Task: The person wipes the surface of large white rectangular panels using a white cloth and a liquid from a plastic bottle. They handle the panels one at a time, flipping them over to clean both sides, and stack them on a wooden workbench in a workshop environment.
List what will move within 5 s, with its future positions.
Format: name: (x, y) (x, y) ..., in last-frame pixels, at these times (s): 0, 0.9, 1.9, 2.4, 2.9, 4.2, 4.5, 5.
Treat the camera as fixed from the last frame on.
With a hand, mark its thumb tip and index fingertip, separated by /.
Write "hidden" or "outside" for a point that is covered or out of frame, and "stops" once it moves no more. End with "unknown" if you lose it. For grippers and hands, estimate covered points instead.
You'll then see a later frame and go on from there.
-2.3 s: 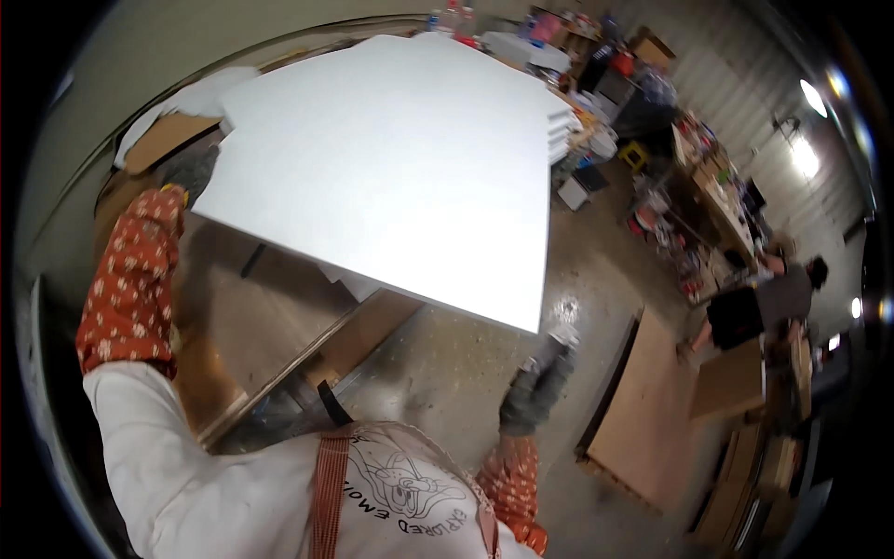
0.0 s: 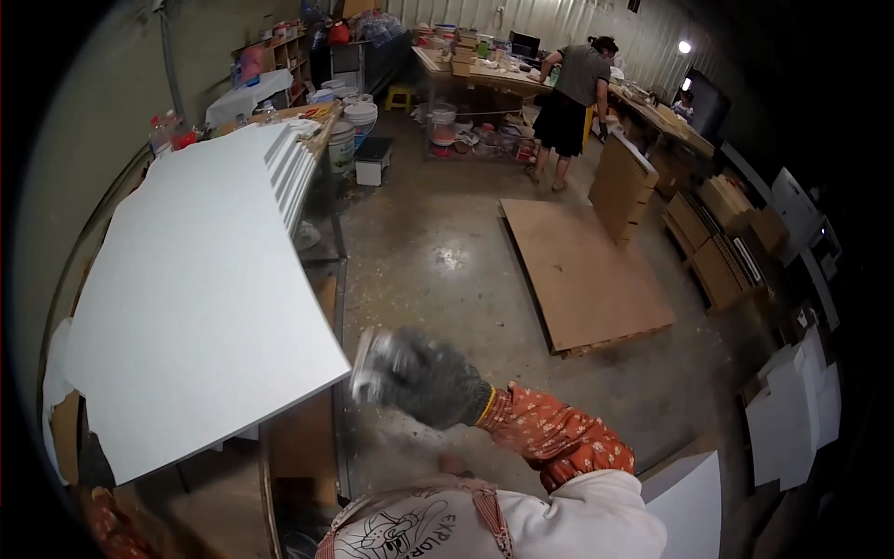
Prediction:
large white panel: (196, 293) (203, 297) (198, 307) (167, 344) (153, 303) (175, 290) (145, 277) (157, 298)
gray sanding pad: (366, 366) (378, 336) (367, 329) (319, 304) (128, 406) (82, 417) (119, 483) (92, 370)
left hand: (87, 451)/(86, 438) (117, 468)/(106, 457) (115, 466)/(117, 449) (122, 453)/(120, 439) (169, 423)/(161, 399) (207, 419)/(180, 407) (173, 433)/(158, 418) (165, 451)/(156, 438)
right hand: (391, 392)/(369, 370) (367, 380)/(367, 338) (386, 380)/(377, 337) (347, 355)/(312, 309) (150, 411)/(117, 412) (88, 429)/(86, 419) (113, 480)/(105, 478) (108, 384)/(94, 376)

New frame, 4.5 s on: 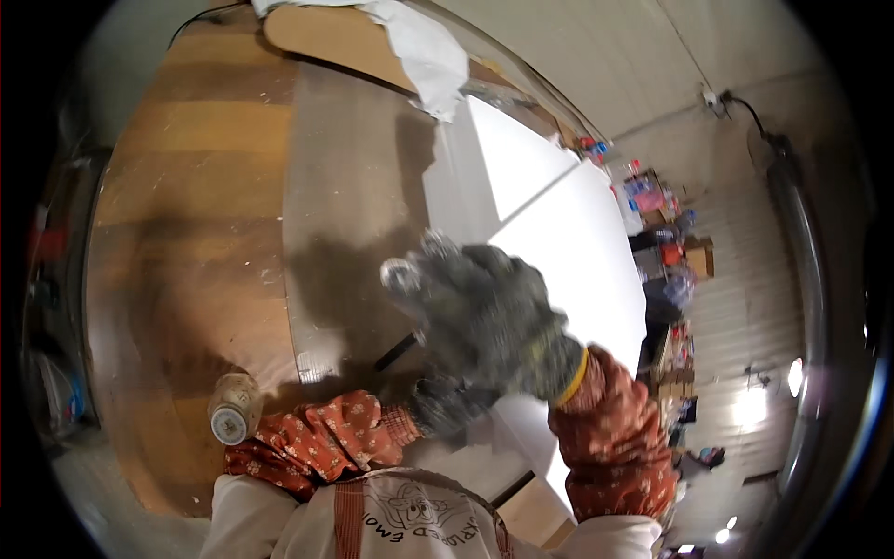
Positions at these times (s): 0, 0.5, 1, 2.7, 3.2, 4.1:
large white panel: (580, 279) (568, 306) (545, 319) (659, 296) stops
gray sanding pad: (408, 273) (551, 269) (574, 502) (634, 306) (614, 298) hidden
white wiping cloth: hidden hidden hidden (645, 313) (636, 299) (693, 339)
left hand: (495, 382)/(499, 352) (431, 316)/(434, 290) (364, 206)/(354, 173) (622, 282)/(610, 263) (618, 309)/(615, 292) (685, 313)/(681, 298)
right hand: (430, 287)/(419, 253) (553, 320)/(552, 283) (566, 510)/(578, 501) (636, 317)/(639, 305) (624, 295)/(638, 288) (665, 309)/(666, 298)

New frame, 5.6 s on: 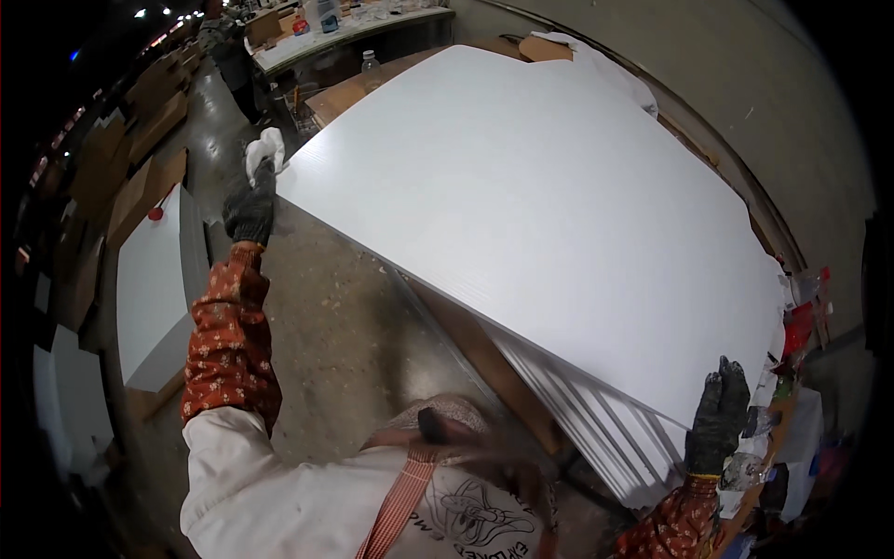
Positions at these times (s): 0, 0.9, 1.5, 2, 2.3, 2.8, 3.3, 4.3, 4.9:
large white panel: (538, 224) (582, 216) (656, 199) stops
white wiping cloth: (264, 154) (361, 114) (314, 216) (297, 290) (274, 246) (299, 239) (330, 142) (335, 184) (371, 109)
clear plastic bottle with white cap: (372, 71) (372, 71) (372, 71) (406, 43) (428, 26) (469, 1) outside (499, 150) (613, 158)
left hand: (267, 165)/(248, 151) (376, 130)/(363, 104) (303, 196)/(315, 188) (278, 286)/(286, 278) (260, 242)/(269, 239) (282, 236)/(290, 232) (325, 132)/(342, 125) (313, 138)/(328, 133) (354, 78)/(366, 77)
right hand: (718, 382)/(726, 364) (740, 412)/(753, 402) (492, 96)/(487, 65) (415, 74)/(416, 59) (374, 66)/(377, 53) outside outside (471, 167)/(534, 108) (619, 158)/(629, 154)

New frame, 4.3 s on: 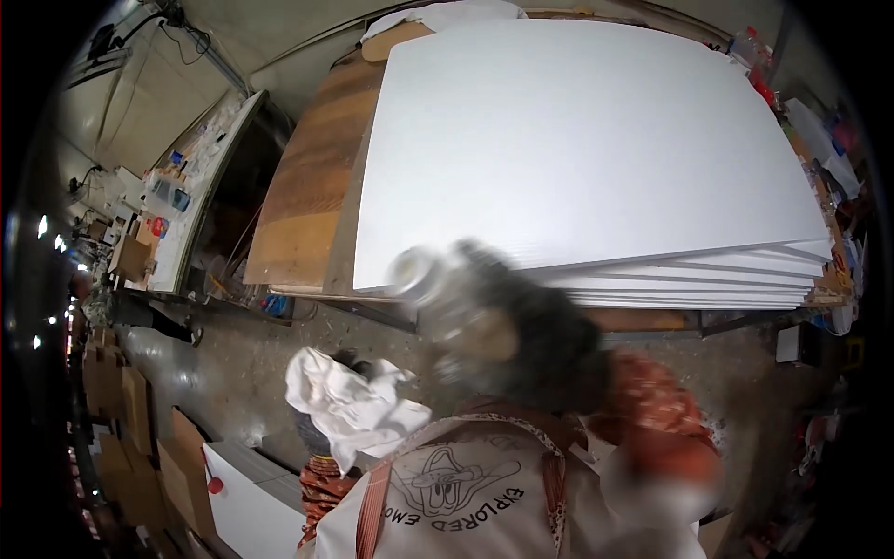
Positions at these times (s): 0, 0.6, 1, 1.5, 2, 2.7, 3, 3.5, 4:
white wiping cloth: (352, 402) (318, 343) (413, 234) (510, 246) (412, 208) (379, 279) (313, 301) (601, 191) (760, 225)
clear plastic bottle with white cap: (454, 305) (558, 251) (595, 206) (711, 122) (754, 135) (800, 297) (793, 402) (828, 392) (831, 327)
left hand: (300, 384)/(303, 365) (283, 329)/(286, 310) (428, 229)/(415, 181) (506, 261)/(522, 238) (424, 207)/(430, 181) (393, 295)/(398, 282) (331, 283)/(318, 267) (620, 218)/(594, 177) (782, 244)/(791, 213)
right hand: (449, 347)/(453, 252) (556, 228)/(558, 208) (600, 226)/(594, 175) (670, 171)/(701, 100) (718, 170)/(762, 126) (798, 290)/(825, 273) (782, 384)/(816, 398) (814, 382)/(840, 385) (814, 328)/(836, 317)

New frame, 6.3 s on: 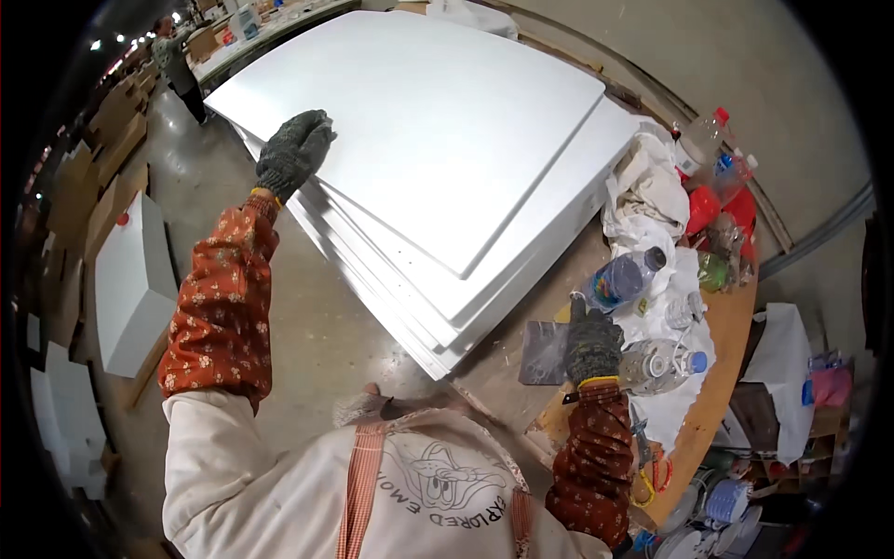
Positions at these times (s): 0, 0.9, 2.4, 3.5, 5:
large white panel: (419, 126) (419, 126) (456, 207) (485, 190) (489, 167)
white wiping cloth: (640, 231) (640, 231) hidden (676, 289) (373, 170)
small yellow block: (570, 310) (602, 356) stops
left hand: (334, 125)/(336, 113) (347, 137)/(354, 121) (318, 191)/(323, 173) (325, 181)/(327, 156) (336, 124)/(330, 97)
right hand: (584, 331)/(589, 307) (609, 248)/(620, 212) (619, 192)/(642, 199) (692, 306)/(700, 289) (382, 205)/(400, 154)

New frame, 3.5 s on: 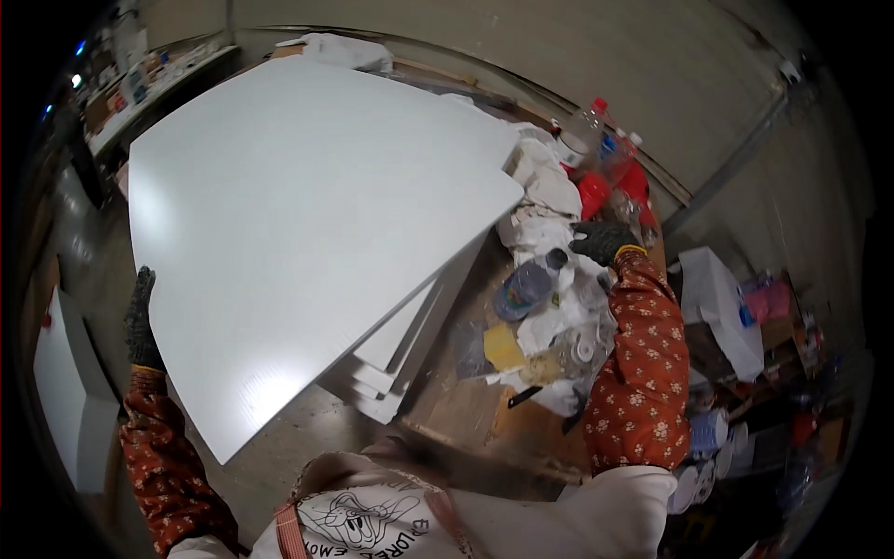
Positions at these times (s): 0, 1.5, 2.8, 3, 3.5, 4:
large white panel: (307, 224) (293, 208) stops
white wiping cloth: (545, 235) (197, 261) (229, 218) (194, 153) (187, 148) (190, 168)
clear plastic bottle with white cap: (559, 361) (559, 361) (559, 361) (559, 361) (559, 361) (580, 301)
left hand: (160, 298)/(151, 272) (142, 240)/(129, 213) (202, 249)/(211, 221) (182, 173)/(185, 157) (175, 166)/(174, 150) (168, 186)/(171, 165)
right hand: (568, 248)/(572, 224) (198, 323)/(190, 262) (328, 335)/(342, 302) (327, 319)/(342, 294) (519, 361)/(561, 367) (567, 304)/(590, 299)

